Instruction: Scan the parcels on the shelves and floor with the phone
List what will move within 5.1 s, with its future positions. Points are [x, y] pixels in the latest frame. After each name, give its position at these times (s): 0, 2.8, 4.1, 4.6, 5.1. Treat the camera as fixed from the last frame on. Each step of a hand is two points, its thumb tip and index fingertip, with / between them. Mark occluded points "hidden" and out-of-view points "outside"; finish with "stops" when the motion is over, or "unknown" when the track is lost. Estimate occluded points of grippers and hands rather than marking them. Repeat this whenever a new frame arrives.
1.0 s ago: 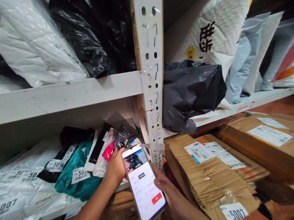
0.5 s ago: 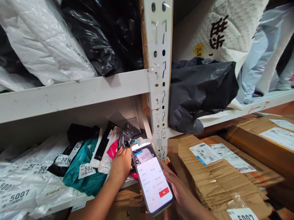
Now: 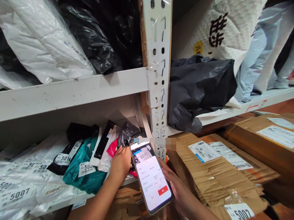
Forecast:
smartphone: [151, 177] [125, 191] [130, 172] hidden hidden
left hand: [128, 153]/[131, 154] [130, 144]/[128, 145] [109, 135]/[118, 148] unknown
right hand: [161, 168]/[148, 156] [140, 216]/[127, 200] [145, 191]/[137, 161] unknown

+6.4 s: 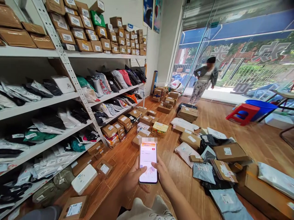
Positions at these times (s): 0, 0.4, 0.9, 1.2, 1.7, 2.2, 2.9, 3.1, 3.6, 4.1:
smartphone: [148, 163] [155, 164] [155, 160] [155, 158] [153, 156] stops
left hand: [148, 169]/[146, 153] [150, 181]/[148, 155] [151, 172]/[150, 153] [152, 170]/[147, 152] [149, 168]/[146, 150] [150, 171]/[147, 150] [150, 162]/[150, 152] [150, 161]/[149, 153] [151, 171]/[146, 151] [147, 169]/[146, 150]
right hand: [151, 161]/[147, 154] [164, 151]/[155, 156] [160, 152]/[154, 154] [158, 147]/[154, 147] [158, 159]/[153, 153] [155, 166]/[153, 153] [157, 161]/[151, 154] [156, 161]/[151, 154] [156, 153]/[151, 152] [160, 150]/[152, 154]

